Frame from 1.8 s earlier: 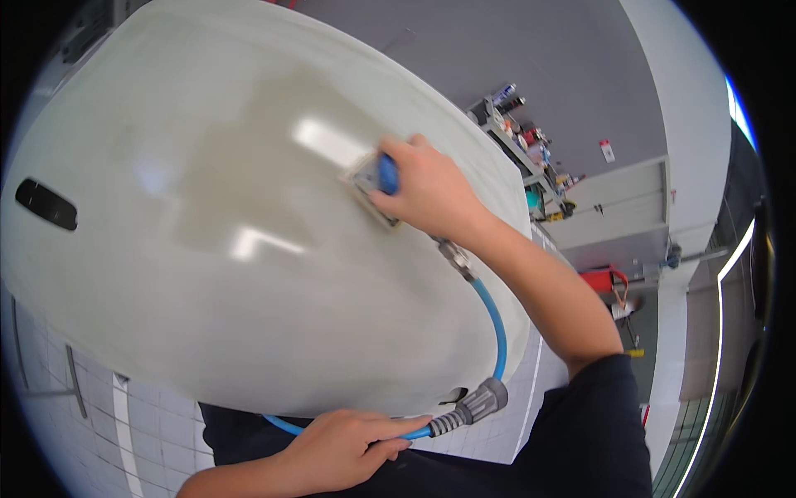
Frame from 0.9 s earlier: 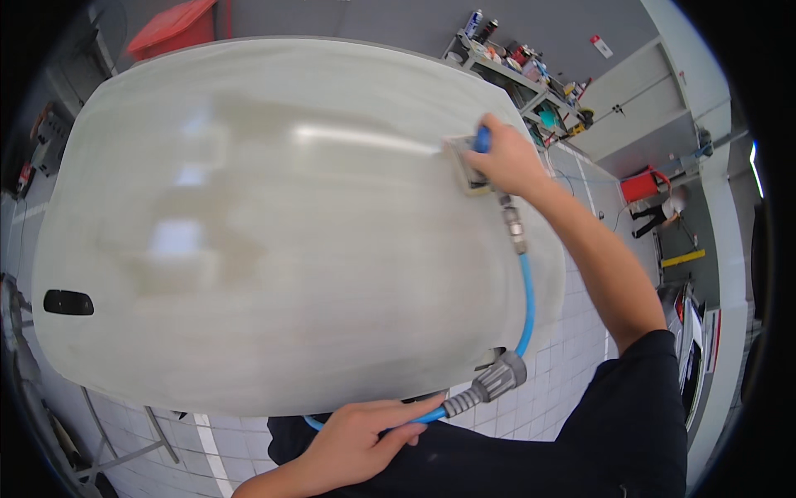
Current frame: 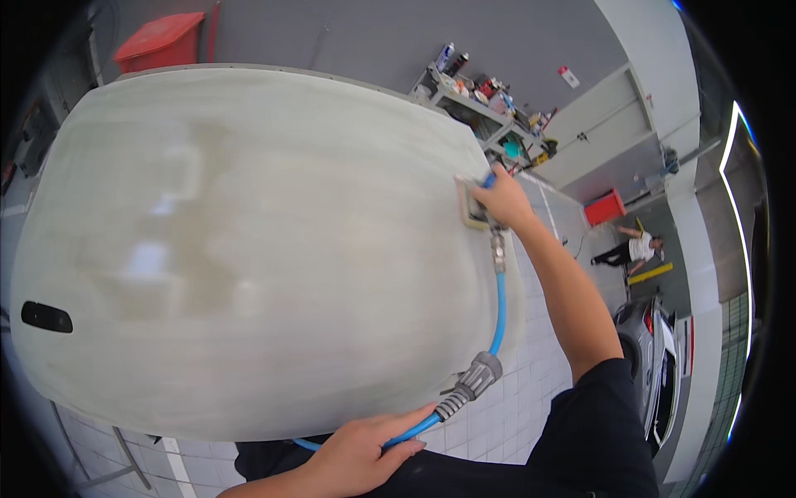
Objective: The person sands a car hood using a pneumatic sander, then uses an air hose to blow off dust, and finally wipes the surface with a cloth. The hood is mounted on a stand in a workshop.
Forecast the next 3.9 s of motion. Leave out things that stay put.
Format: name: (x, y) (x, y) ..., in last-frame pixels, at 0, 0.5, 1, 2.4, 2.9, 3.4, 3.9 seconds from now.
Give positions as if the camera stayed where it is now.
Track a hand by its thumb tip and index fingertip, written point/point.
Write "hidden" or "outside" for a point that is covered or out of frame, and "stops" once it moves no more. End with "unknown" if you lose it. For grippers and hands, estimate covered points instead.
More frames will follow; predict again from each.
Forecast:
pneumatic sander with blue knob: (480, 199) (292, 150) (291, 153) (257, 282) (87, 299) (351, 363) (167, 382)
blue air hose with grey coupler: (475, 377) (349, 465) (273, 468) outside outside outside outside
left hand: (418, 443)/(436, 405) outside/(317, 489) outside/(257, 488) outside outside outside outside
right hand: (474, 188)/(491, 175) (276, 141)/(299, 112) (268, 150)/(295, 121) (249, 292)/(264, 248) (87, 309)/(83, 270) (369, 376)/(356, 337) (172, 394)/(158, 355)

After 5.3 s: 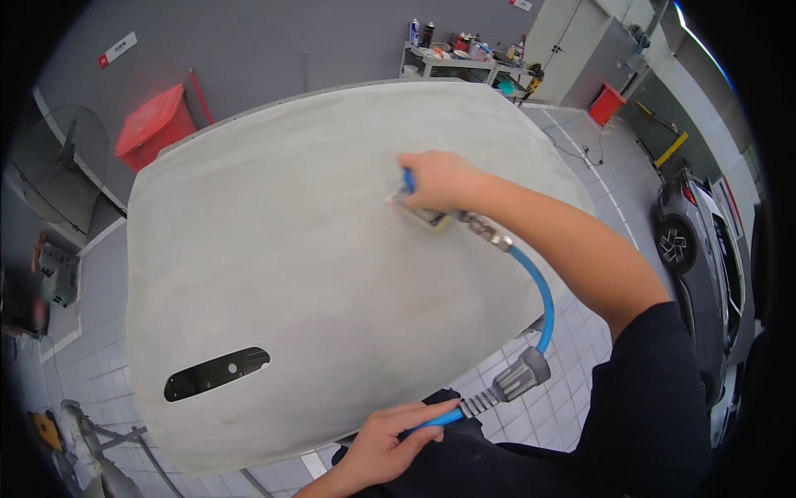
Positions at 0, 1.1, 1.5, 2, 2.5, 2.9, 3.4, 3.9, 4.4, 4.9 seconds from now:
pneumatic sander with blue knob: (417, 202) (453, 149) (524, 149) (232, 203) (445, 145) (546, 157) (260, 155) (143, 231) (420, 143) (515, 164)
blue air hose with grey coupler: (519, 376) (548, 296) (542, 264) (339, 364) (545, 288) (578, 266) (336, 330) (263, 323) (551, 274) (589, 283)
left hand: (435, 428)/(450, 401) (509, 365)/(516, 333) (529, 346)/(518, 304) (363, 445)/(375, 446) (525, 356)/(526, 340) (556, 334)/(554, 301) (383, 441)/(353, 400) (350, 449)/(350, 427) (488, 407)/(497, 387) (512, 377)/(521, 360)
right hand: (397, 205)/(409, 177) (445, 141)/(453, 126) (508, 135)/(517, 127) (213, 181)/(220, 166) (437, 141)/(443, 129) (537, 153)/(543, 139) (250, 147)/(256, 124) (137, 228)/(131, 207) (418, 142)/(419, 120) (511, 164)/(511, 146)

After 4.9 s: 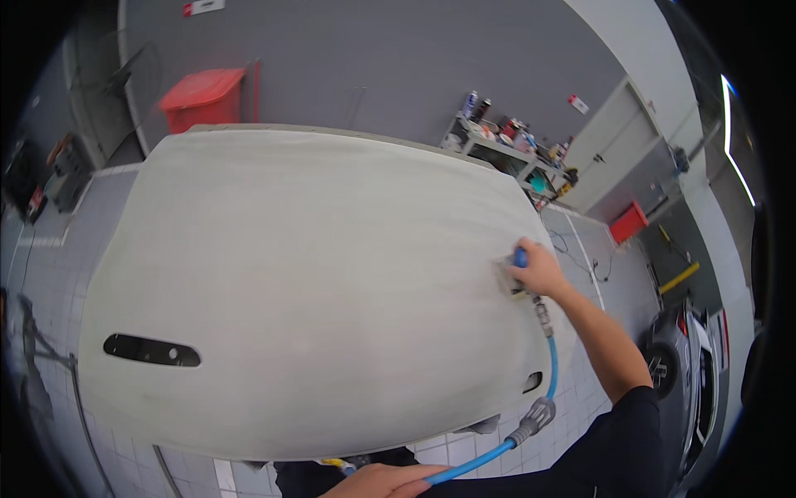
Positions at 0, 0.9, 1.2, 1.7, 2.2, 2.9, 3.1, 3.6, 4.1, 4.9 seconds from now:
pneumatic sander with blue knob: (515, 271) (152, 239) (314, 261) (584, 306) (265, 276) (210, 295) (366, 289) (552, 315) (220, 323) (235, 346)
blue air hose with grey coupler: (536, 418) (266, 355) (495, 429) (570, 421) (319, 491) outside (515, 470) (534, 454) outside outside
left hand: (423, 479)/(440, 466) outside/(275, 494) outside (469, 493)/(485, 472) outside outside/(263, 495) (368, 495)/(383, 480) outside/(432, 495) outside outside
right hand: (511, 270)/(518, 252) (140, 244)/(141, 214) (308, 264)/(312, 237) (570, 295)/(580, 282) (258, 276)/(262, 250) (206, 296)/(205, 262) (363, 293)/(369, 265) (547, 306)/(558, 296) (215, 327)/(220, 295) (239, 350)/(237, 314)

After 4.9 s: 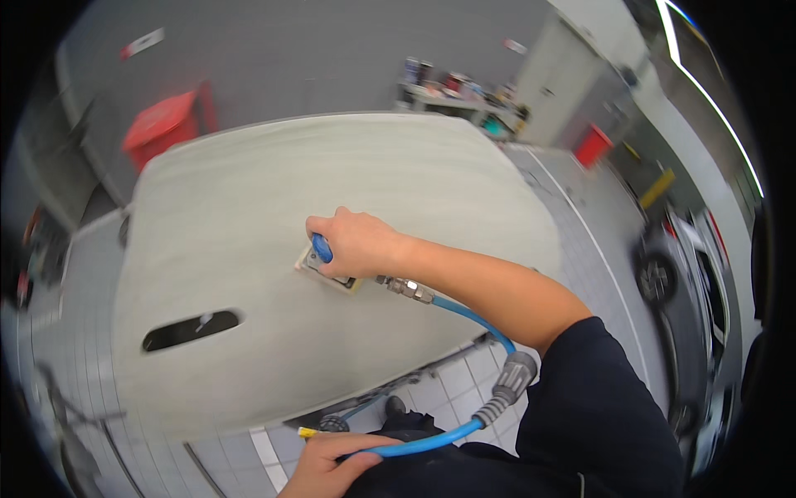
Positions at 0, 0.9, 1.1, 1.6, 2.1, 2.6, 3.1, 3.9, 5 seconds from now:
pneumatic sander with blue knob: (326, 263) (408, 263) (260, 280) (126, 358) (450, 247) (478, 263) (552, 241) (558, 264) (337, 387)
blue air hose with grey coupler: (512, 378) (483, 447) (418, 462) (347, 459) (505, 428) (482, 432) (521, 388) (496, 398) outside
left hand: (394, 458)/(405, 444) (384, 477)/(389, 464) outside/(310, 496) outside (414, 470)/(421, 461) (454, 448)/(455, 430) (511, 402)/(503, 399) (488, 408)/(477, 406) outside
right hand: (332, 264)/(324, 234) (414, 258)/(419, 233) (255, 279)/(260, 252) (132, 361)/(124, 348) (450, 256)/(459, 234) (477, 268)/(484, 255) (548, 239)/(554, 237) (553, 269)/(561, 262) (327, 400)/(344, 379)

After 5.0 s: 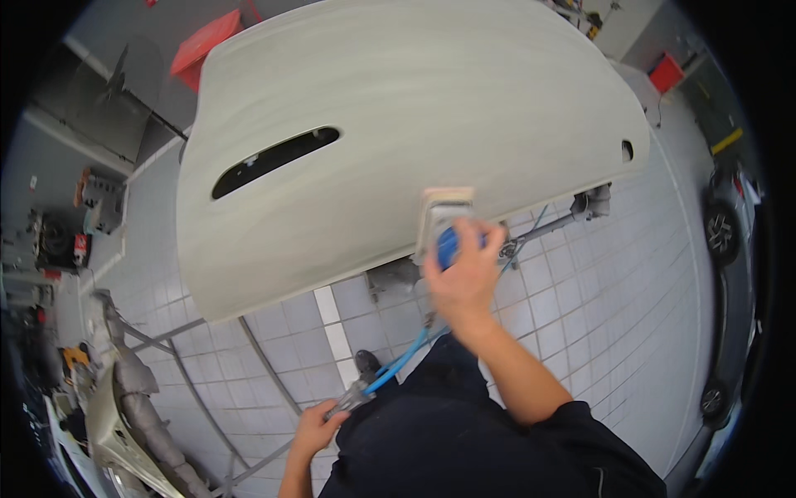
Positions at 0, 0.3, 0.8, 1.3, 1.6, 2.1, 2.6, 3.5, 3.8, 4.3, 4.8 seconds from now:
pneumatic sander with blue knob: (445, 230) (234, 298) (242, 198) (176, 273) (181, 289) (211, 313) (221, 314) (223, 314) (223, 315) (219, 315) (203, 320)
blue air hose with grey coupler: (358, 393) (303, 424) (341, 403) (332, 406) (330, 406) (345, 413) (353, 412) (351, 412) (354, 411) (360, 402) (363, 394)
left hand: (350, 414)/(343, 412) (299, 440)/(295, 438) (332, 423)/(332, 412) (323, 424)/(323, 415) (323, 420)/(323, 413) (336, 427)/(338, 417) (342, 425)/(346, 415) (342, 426)/(345, 417) (344, 425)/(348, 418) (350, 417)/(351, 410) (352, 404)/(350, 394)
right hand: (433, 249)/(455, 219) (244, 329)/(224, 320) (246, 208)/(235, 183) (191, 291)/(176, 282) (199, 306)/(186, 301) (233, 332)/(214, 332) (241, 333)/(219, 334) (246, 333)/(223, 335) (244, 332)/(223, 334) (244, 333)/(222, 335) (223, 337)/(205, 333)

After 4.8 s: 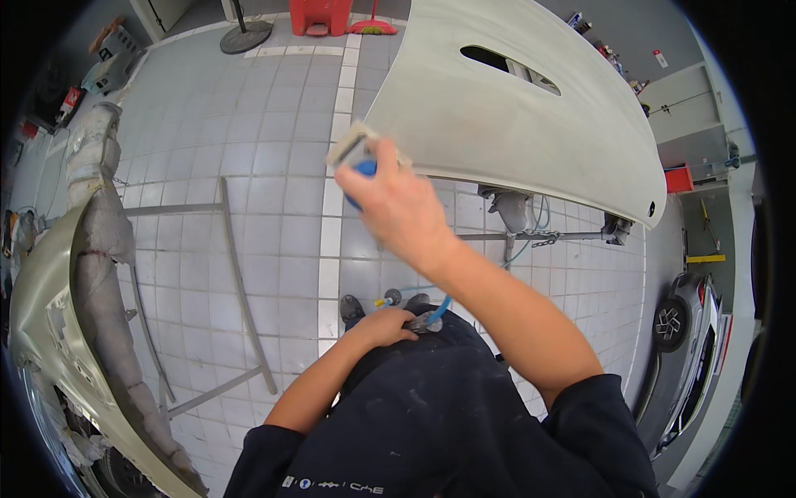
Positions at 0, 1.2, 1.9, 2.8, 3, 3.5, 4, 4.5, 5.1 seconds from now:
pneumatic sander with blue knob: (361, 156) (389, 160) (612, 161) (647, 225) (649, 230) (655, 229) (656, 149) (627, 86) (586, 49)
blue air hose with grey coupler: (429, 321) hidden (530, 308) (565, 274) (562, 278) (577, 289) (615, 231) (639, 153) (610, 97)
left hand: (416, 330)/(408, 319) (339, 197)/(336, 196) (521, 323)/(526, 316) (560, 285)/(551, 287) (556, 282)/(550, 283) (564, 282)/(553, 279) (616, 253)/(610, 257) (633, 172)/(630, 175) (632, 133)/(630, 134)
right hand: (375, 189)/(356, 172) (376, 193)/(369, 167) (600, 146)/(612, 143) (646, 224)/(650, 227) (649, 231)/(653, 231) (654, 240)/(658, 229) (656, 156)/(656, 146) (628, 89)/(625, 79) (590, 50)/(578, 36)

